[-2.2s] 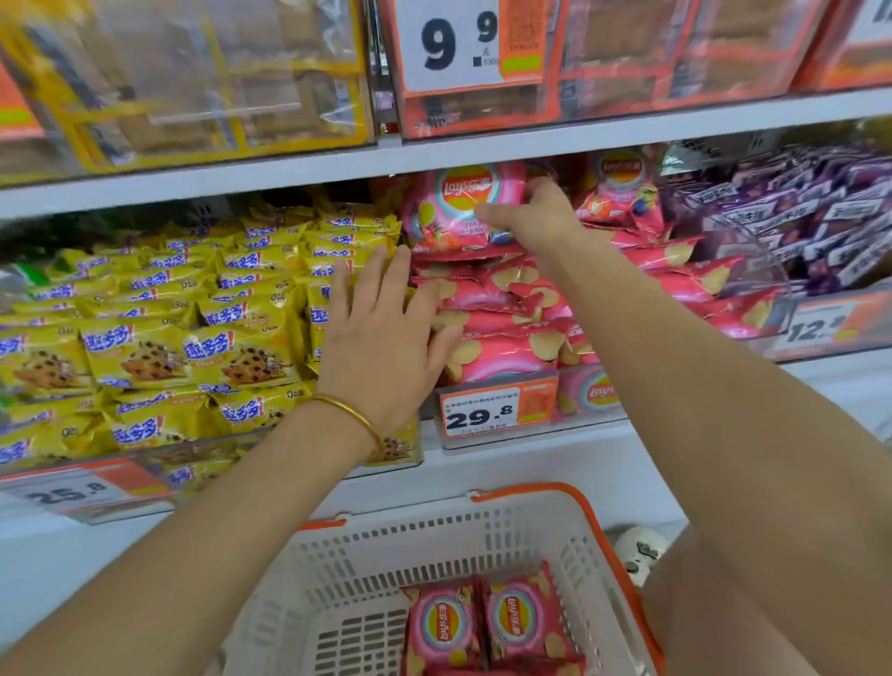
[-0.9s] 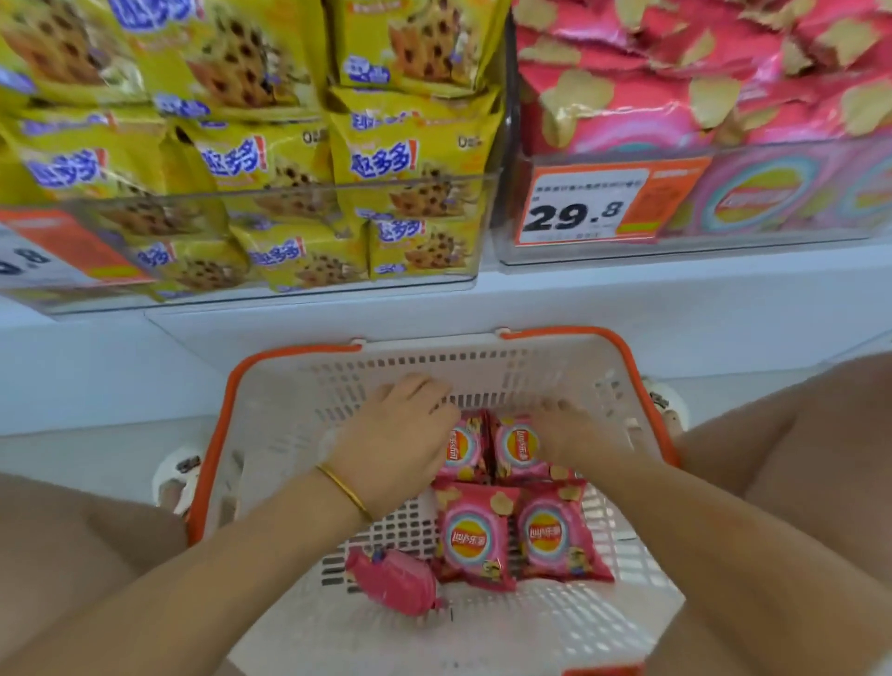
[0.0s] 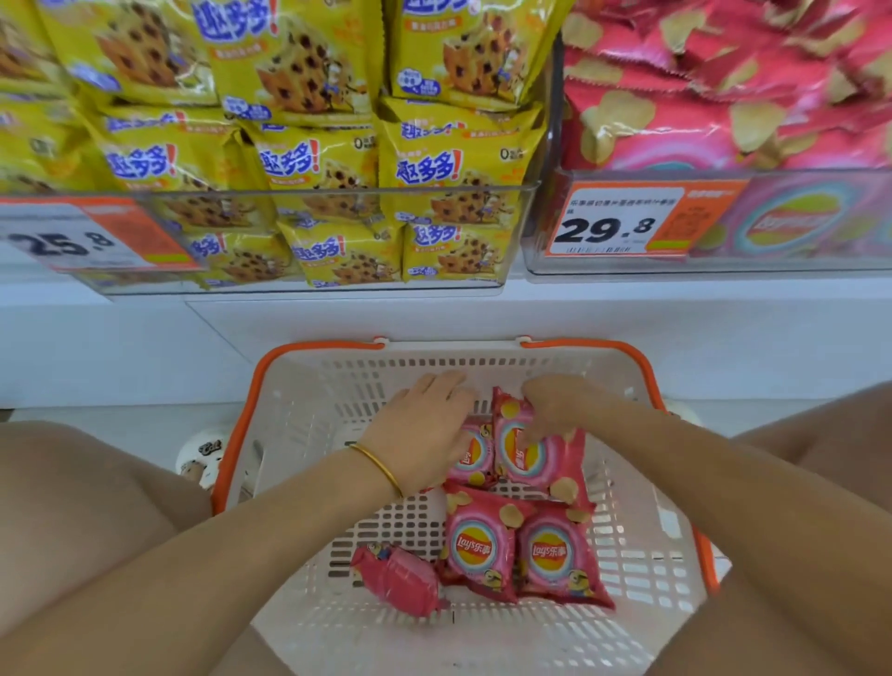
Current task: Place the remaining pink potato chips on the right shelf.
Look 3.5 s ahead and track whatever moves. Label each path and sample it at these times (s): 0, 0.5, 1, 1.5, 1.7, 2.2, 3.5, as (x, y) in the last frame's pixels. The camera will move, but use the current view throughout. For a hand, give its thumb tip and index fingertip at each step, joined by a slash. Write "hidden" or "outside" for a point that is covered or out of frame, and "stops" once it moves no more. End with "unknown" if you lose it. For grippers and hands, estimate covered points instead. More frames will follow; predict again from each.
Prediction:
pink Lay's chip bag: (537, 449) (513, 470) (498, 436) (483, 420) (478, 401) (528, 383) outside
left hand: (472, 421)/(479, 378) (497, 438)/(481, 416) (473, 424)/(458, 380) (457, 401)/(430, 348) (455, 397)/(435, 370) (489, 371)/(486, 351) outside
right hand: (519, 442)/(533, 410) (496, 458)/(488, 398) (507, 390)/(509, 360) (497, 368)/(508, 330) (498, 398)/(496, 373) (589, 324)/(572, 292) outside

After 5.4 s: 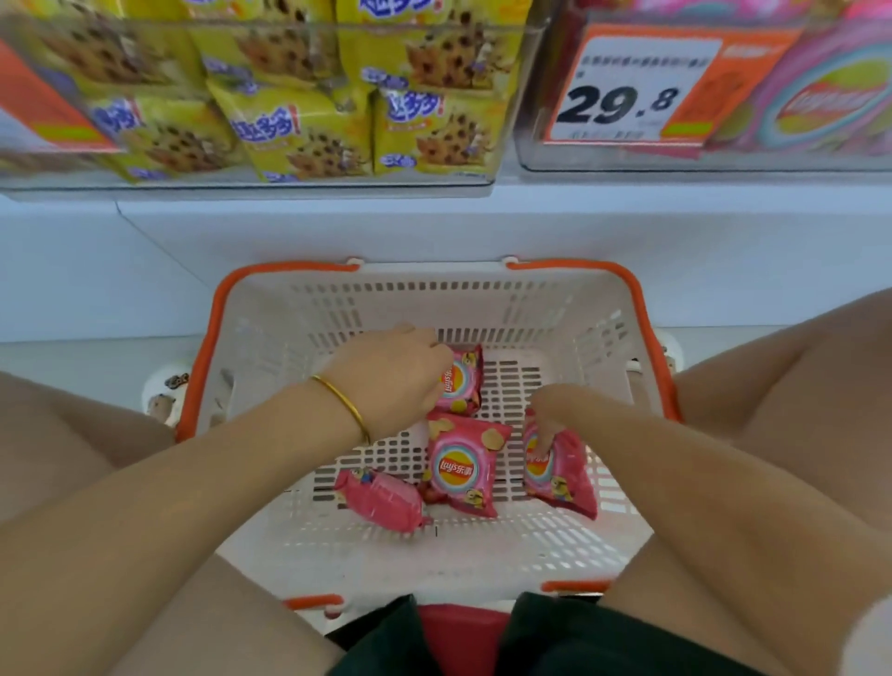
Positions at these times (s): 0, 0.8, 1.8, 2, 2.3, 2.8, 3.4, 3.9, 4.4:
pink Lay's chip bag: (557, 467) (520, 316) outside outside outside outside hidden hidden hidden
pink Lay's chip bag: (461, 464) (461, 464) (461, 464) (461, 464) (461, 464) (461, 464) (461, 464) (458, 464) (493, 371)
left hand: (451, 365)/(452, 348) (502, 293)/(486, 263) outside outside outside outside (466, 373)/(455, 366) (419, 363)/(417, 339) (472, 367)/(444, 349)
right hand: (537, 454)/(543, 417) (588, 239)/(587, 219) outside outside outside outside (520, 325)/(505, 314) (483, 449)/(492, 441) (527, 341)/(529, 337)

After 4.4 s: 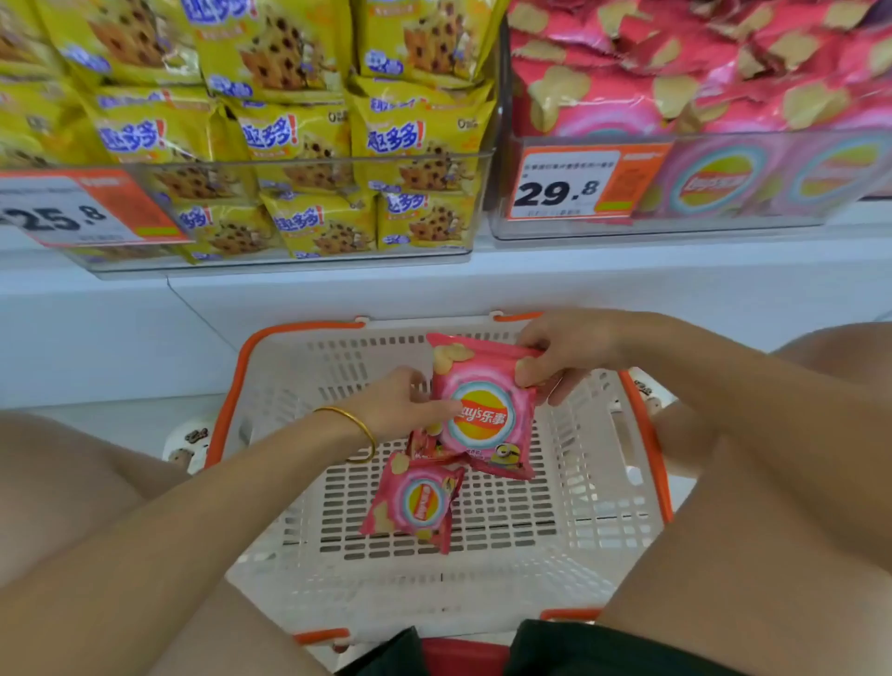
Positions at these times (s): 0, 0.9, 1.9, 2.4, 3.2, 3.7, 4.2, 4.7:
pink Lay's chip bag: (482, 407) outside outside outside stops
pink Lay's chip bag: (432, 445) (432, 445) (432, 445) (432, 445) (440, 429) (447, 374) (575, 316) outside
left hand: (464, 404)/(440, 390) outside outside (482, 322)/(480, 305) (390, 398)/(392, 383) (432, 367)/(396, 370) (584, 301)/(554, 224) (685, 3)/outside
right hand: (511, 380)/(513, 376) outside outside (529, 238)/(521, 233) (443, 432)/(454, 444) (455, 395)/(450, 395) (582, 332)/(561, 270) outside

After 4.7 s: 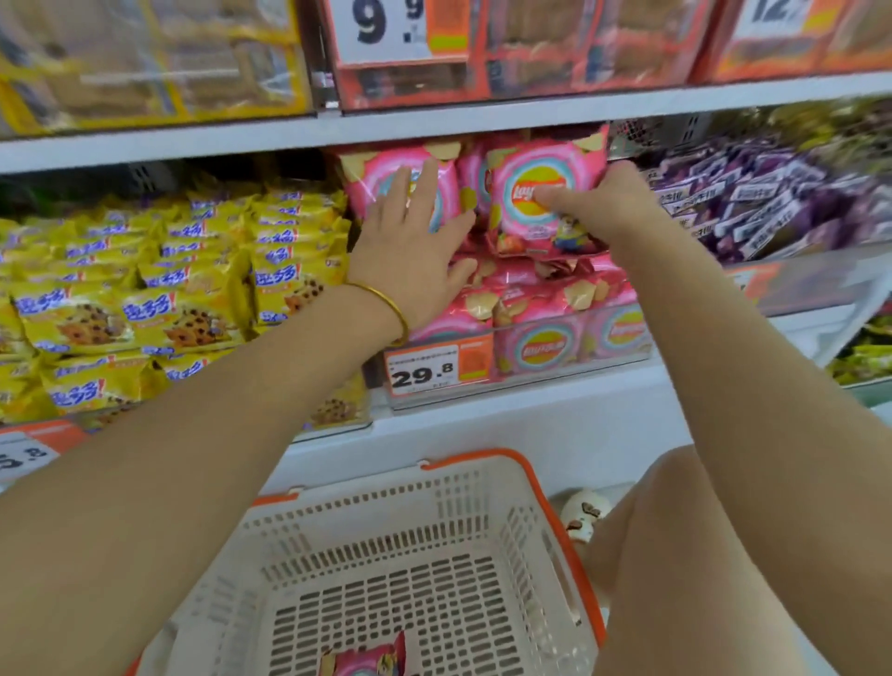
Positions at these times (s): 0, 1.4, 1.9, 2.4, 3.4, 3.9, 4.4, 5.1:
pink Lay's chip bag: (544, 195) hidden hidden hidden (504, 193) stops
pink Lay's chip bag: (365, 659) (365, 659) outside (382, 579) (633, 171) (593, 181) (588, 182) (600, 190)
left hand: (471, 255)/(468, 201) (330, 588)/(319, 593) (307, 576)/(309, 564) (374, 564)/(360, 540) (583, 251)/(581, 219) (563, 261)/(531, 240) (565, 256)/(540, 232) (281, 365)/(293, 342)
right hand: (525, 181)/(561, 192) (391, 596)/(393, 568) outside/(391, 667) (389, 603)/(380, 567) (632, 156)/(685, 157) (599, 177)/(626, 160) (616, 195)/(648, 167) (343, 291)/(311, 254)

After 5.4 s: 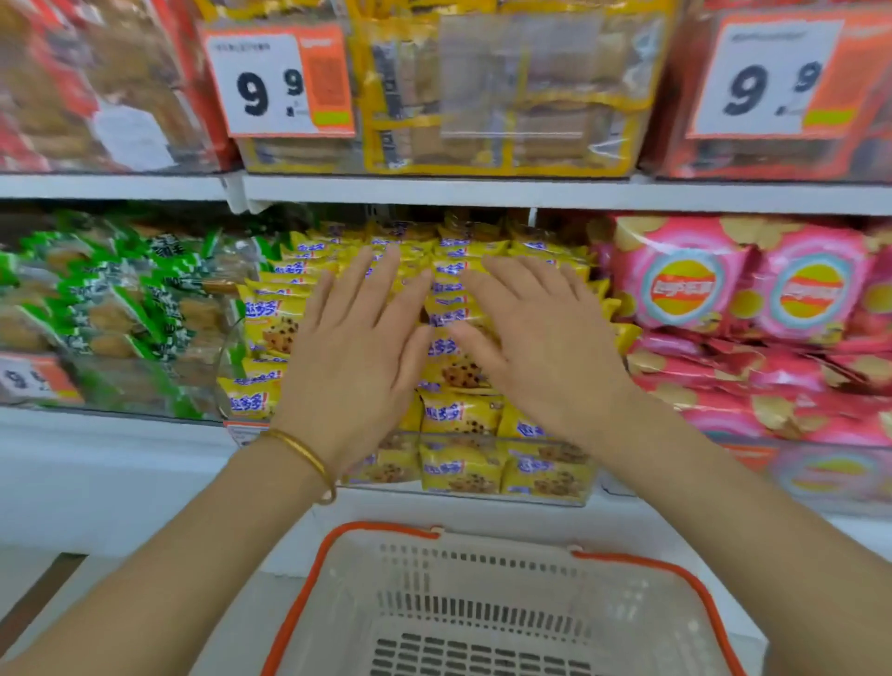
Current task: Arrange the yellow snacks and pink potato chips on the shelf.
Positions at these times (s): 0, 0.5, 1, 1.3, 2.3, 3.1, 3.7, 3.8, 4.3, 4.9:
left hand: (424, 324)/(416, 281) (429, 300)/(425, 270) (392, 261)/(389, 251) (355, 268)/(345, 249) (395, 246)/(394, 239) (409, 262)/(411, 240) (489, 255)/(493, 225) (487, 255)/(483, 229) (485, 257)/(483, 233) (491, 285)/(479, 253)
right hand: (452, 316)/(466, 284) (444, 310)/(458, 287) (421, 253)/(430, 259) (398, 271)/(402, 268) (384, 258)/(403, 253) (424, 255)/(461, 250) (510, 262)/(540, 239) (506, 259)/(538, 241) (508, 252)/(527, 247) (552, 295)/(557, 276)

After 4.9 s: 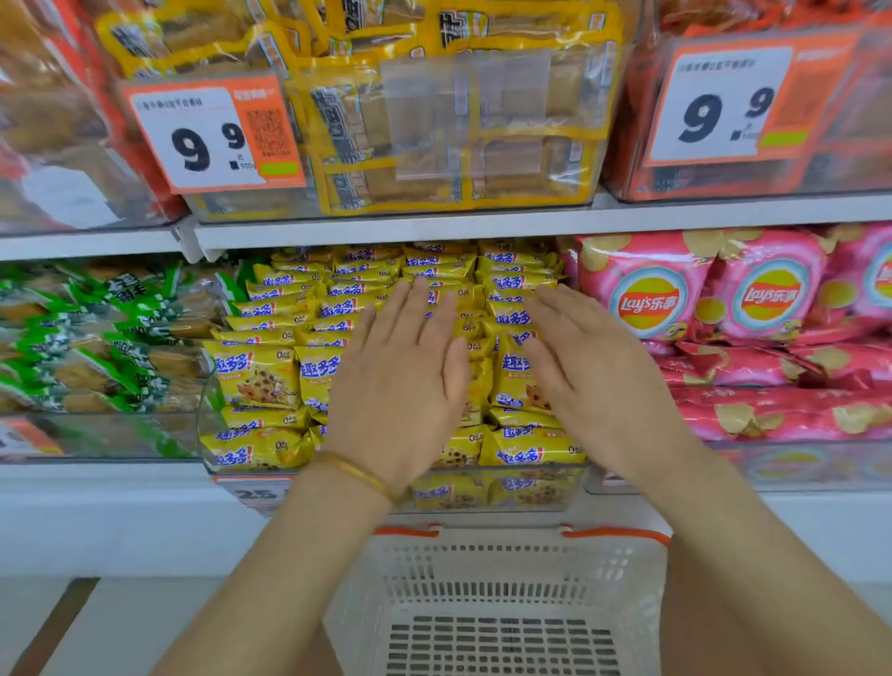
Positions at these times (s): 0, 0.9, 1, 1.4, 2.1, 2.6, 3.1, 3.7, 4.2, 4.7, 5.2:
clear bin of yellow cookie packs: (397, 390) (397, 390) (397, 390) (405, 404) (405, 383) (404, 361) (402, 363) stops
left hand: (462, 336)/(449, 288) (432, 388)/(432, 338) (402, 426)/(407, 388) (373, 468)/(372, 457) (358, 431)/(356, 424) (360, 401)/(360, 399) (366, 401)/(364, 399) (377, 344)/(372, 305) (402, 340)/(378, 298) (464, 347)/(441, 297) (468, 339)/(445, 285)
right hand: (523, 333)/(528, 303) (528, 390)/(520, 334) (507, 431)/(490, 408) (471, 472)/(477, 473) (439, 420)/(462, 433) (435, 398)/(457, 401) (437, 398)/(459, 402) (456, 342)/(454, 313) (431, 350)/(450, 299) (543, 367)/(534, 316) (550, 354)/(536, 289)

